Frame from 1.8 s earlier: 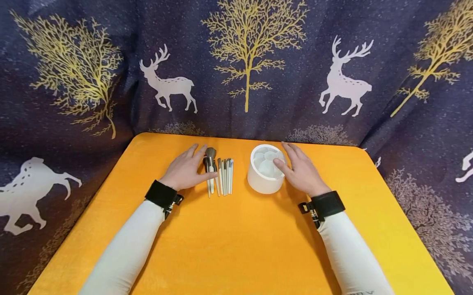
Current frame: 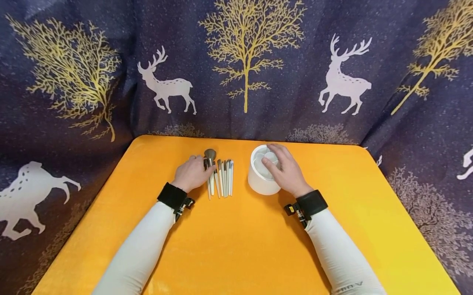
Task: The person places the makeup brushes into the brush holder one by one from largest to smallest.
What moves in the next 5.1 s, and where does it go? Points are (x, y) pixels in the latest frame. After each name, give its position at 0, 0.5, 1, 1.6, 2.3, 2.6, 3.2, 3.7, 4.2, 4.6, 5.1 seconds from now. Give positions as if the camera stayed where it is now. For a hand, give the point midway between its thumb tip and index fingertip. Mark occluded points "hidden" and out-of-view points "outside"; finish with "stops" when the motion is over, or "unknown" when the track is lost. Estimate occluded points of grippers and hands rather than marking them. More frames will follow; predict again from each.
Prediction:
medium angled makeup brush: (208, 179) (208, 179) (208, 178) (207, 178) (203, 179) (202, 179) (202, 178) (204, 174) (209, 167) (216, 161) (224, 155)
left hand: (208, 168) (207, 174) (204, 172) (205, 173) (203, 175) (203, 176) (203, 175) (204, 169) (209, 161) (217, 155) (225, 149)

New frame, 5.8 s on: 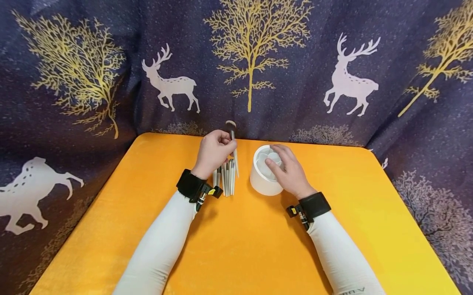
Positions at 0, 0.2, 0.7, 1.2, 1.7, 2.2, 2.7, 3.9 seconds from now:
medium angled makeup brush: (234, 148) (236, 146) (241, 140) (246, 136) (248, 138) (252, 141) (260, 156) (265, 156)
left hand: (233, 141) (234, 139) (239, 133) (244, 130) (246, 131) (251, 134) (253, 134) (216, 140)

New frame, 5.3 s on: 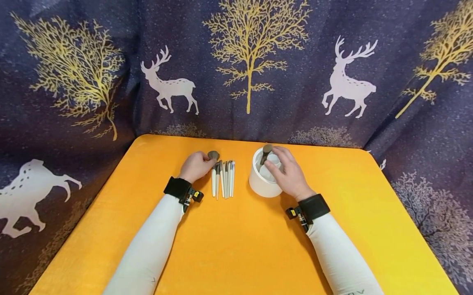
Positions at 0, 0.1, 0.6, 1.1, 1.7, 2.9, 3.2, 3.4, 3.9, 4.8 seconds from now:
large fluffy powder brush: (214, 173) (213, 173) (212, 173) (212, 174) (210, 173) (212, 164) (216, 161) (218, 158) (222, 154) (233, 149)
left hand: (210, 164) (210, 165) (212, 168) (212, 171) (211, 170) (213, 161) (216, 155) (216, 151) (219, 146) (225, 142)

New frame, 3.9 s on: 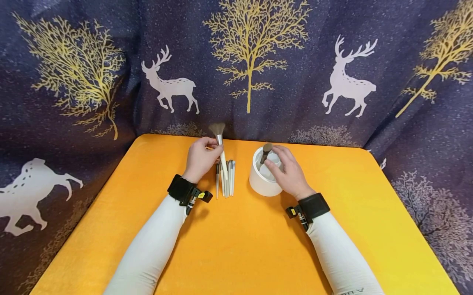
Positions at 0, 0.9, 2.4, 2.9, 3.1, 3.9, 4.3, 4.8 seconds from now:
large fluffy powder brush: (222, 152) (228, 146) (244, 137) (248, 138) (249, 139) (254, 143) stops
left hand: (220, 145) (225, 141) (241, 133) (245, 135) (247, 137) (252, 141) (251, 142) (254, 145)

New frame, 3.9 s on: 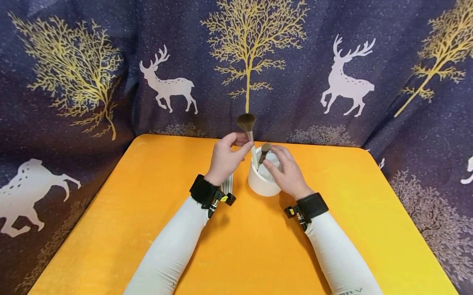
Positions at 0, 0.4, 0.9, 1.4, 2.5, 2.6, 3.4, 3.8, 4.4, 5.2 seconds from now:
left hand: (250, 141) (250, 141) (253, 145) (242, 137) (216, 146) (215, 149) (214, 170) (214, 173) stops
right hand: (267, 154) (270, 151) (271, 151) (271, 151) (271, 151) (271, 151) (271, 151) (271, 151) (277, 149) (271, 150)

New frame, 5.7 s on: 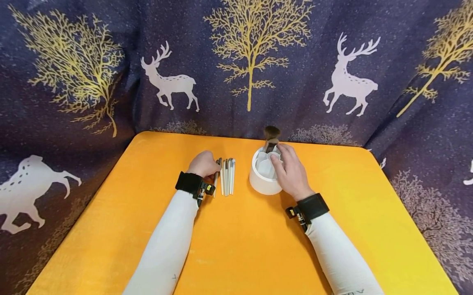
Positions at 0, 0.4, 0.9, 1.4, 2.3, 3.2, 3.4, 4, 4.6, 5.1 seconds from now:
slim small makeup brush: (217, 177) (216, 177) (216, 177) (216, 177) (214, 170) (217, 161) (218, 158) (221, 149) (228, 141) (236, 139)
left hand: (215, 172) (216, 171) (216, 170) (216, 170) (216, 163) (215, 152) (217, 147) (217, 139) (223, 132) (230, 130)

